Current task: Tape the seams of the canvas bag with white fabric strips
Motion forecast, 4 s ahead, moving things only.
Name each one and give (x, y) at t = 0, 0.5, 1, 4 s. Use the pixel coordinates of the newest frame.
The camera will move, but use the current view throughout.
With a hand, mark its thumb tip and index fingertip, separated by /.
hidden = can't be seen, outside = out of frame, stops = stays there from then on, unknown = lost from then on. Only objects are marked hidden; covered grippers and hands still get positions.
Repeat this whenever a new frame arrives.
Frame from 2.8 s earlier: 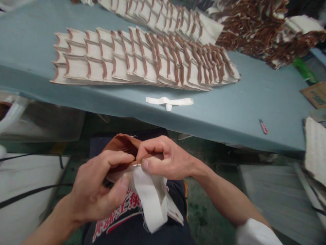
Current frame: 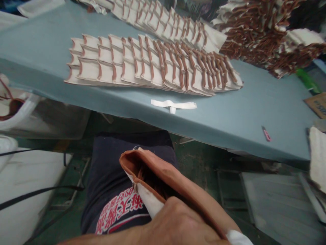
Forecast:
cream canvas bag with brown lining: (166, 187) (168, 175) (165, 176) hidden
left hand: outside (187, 220)/(173, 243) (139, 182)/(126, 204) (134, 143)/(136, 148)

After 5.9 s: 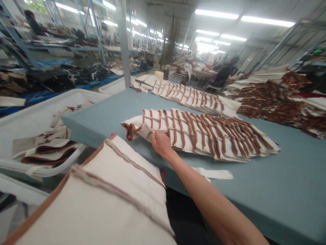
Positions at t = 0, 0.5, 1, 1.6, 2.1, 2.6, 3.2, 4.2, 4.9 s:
right hand: (150, 136)/(152, 138) outside/(181, 194) outside outside outside outside outside outside outside

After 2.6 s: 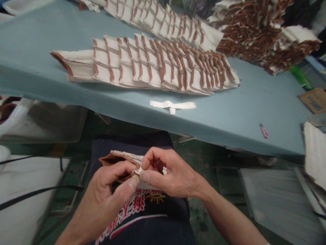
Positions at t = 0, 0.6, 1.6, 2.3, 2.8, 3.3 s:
cream canvas bag with brown lining: (128, 163) (125, 164) (127, 166) (136, 183) (139, 188) (140, 185)
left hand: (137, 173)/(145, 184) (133, 175)/(145, 181) (127, 170)/(128, 185) (125, 182)/(130, 189) (123, 176)/(129, 189) (128, 176)/(122, 197)
right hand: (136, 179)/(144, 174) (138, 177)/(144, 175) (126, 179)/(134, 179) (128, 179)/(120, 189) (127, 166)/(134, 177) (136, 169)/(138, 173)

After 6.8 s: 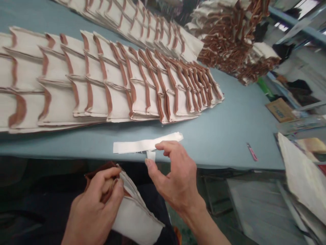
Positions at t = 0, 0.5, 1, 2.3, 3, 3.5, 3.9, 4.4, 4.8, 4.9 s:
cream canvas bag with brown lining: (130, 208) (119, 194) (102, 193) (98, 206) (104, 200) (111, 203) (124, 202) (124, 199) stops
white fabric strip: (148, 144) (161, 142) (147, 144) (153, 141) (130, 144) (158, 131) (157, 139) (165, 138) (173, 133) (180, 133)
bundle of white fabric strips: (150, 146) (150, 146) (150, 146) (150, 146) (145, 148) (140, 144) (140, 149) (137, 149) (142, 145) (144, 144)
left hand: (119, 181)/(118, 177) (108, 169)/(107, 160) (107, 178)/(110, 166) (105, 194)/(112, 180) (122, 171)/(124, 152) (118, 171)/(120, 153) (123, 169)/(120, 149) (134, 161)/(137, 146) (134, 160)/(135, 145) (134, 160)/(135, 145)
right hand: (152, 156)/(154, 150) (122, 152)/(126, 153) (127, 142)/(128, 148) (126, 145)/(126, 149) (126, 144)/(127, 149) (169, 122)/(170, 129) (174, 137)/(172, 142) (186, 133)/(182, 137) (195, 127)/(194, 128) (194, 125)/(195, 128)

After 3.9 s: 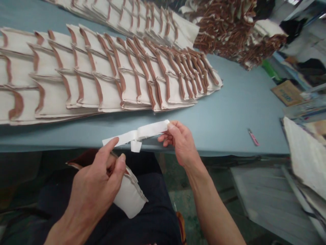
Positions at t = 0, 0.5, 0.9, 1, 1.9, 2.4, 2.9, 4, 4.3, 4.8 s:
cream canvas bag with brown lining: (121, 185) (122, 184) (123, 183) (124, 184) (122, 184) (120, 185) (118, 190) outside outside hidden
white fabric strip: (152, 129) (161, 127) (171, 123) (178, 123) (208, 118) (263, 153) (199, 217) outside outside hidden
bundle of white fabric strips: (133, 137) (134, 139) (139, 135) (140, 134) (141, 134) (140, 131) (139, 140) stops
left hand: (119, 156)/(115, 139) (130, 149)/(134, 137) (130, 149)/(132, 136) (130, 149)/(132, 136) (131, 150)/(136, 132) (131, 147)/(132, 128) (116, 160)/(106, 136) outside/(139, 232) outside unknown
right hand: (164, 122)/(165, 129) (177, 119)/(176, 124) (189, 115)/(188, 116) (188, 113)/(189, 116) (221, 98)/(216, 100) (267, 121)/(267, 132) (198, 163)/(194, 168) (181, 225)/(181, 215) (189, 213)/(167, 190) unknown

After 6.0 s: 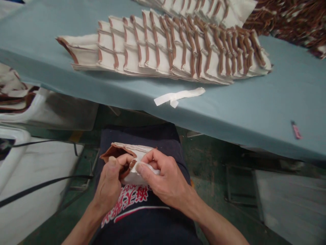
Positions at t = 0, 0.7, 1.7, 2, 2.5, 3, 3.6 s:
white fabric strip: (145, 168) (144, 167) (140, 162) (140, 162) (138, 162) (139, 162) (137, 164)
right hand: (137, 165)/(143, 169) (138, 167)/(144, 170) (135, 166)/(142, 167) (133, 164)/(141, 165) (134, 161)/(143, 164) (135, 161)/(143, 164) (128, 161)/(142, 166)

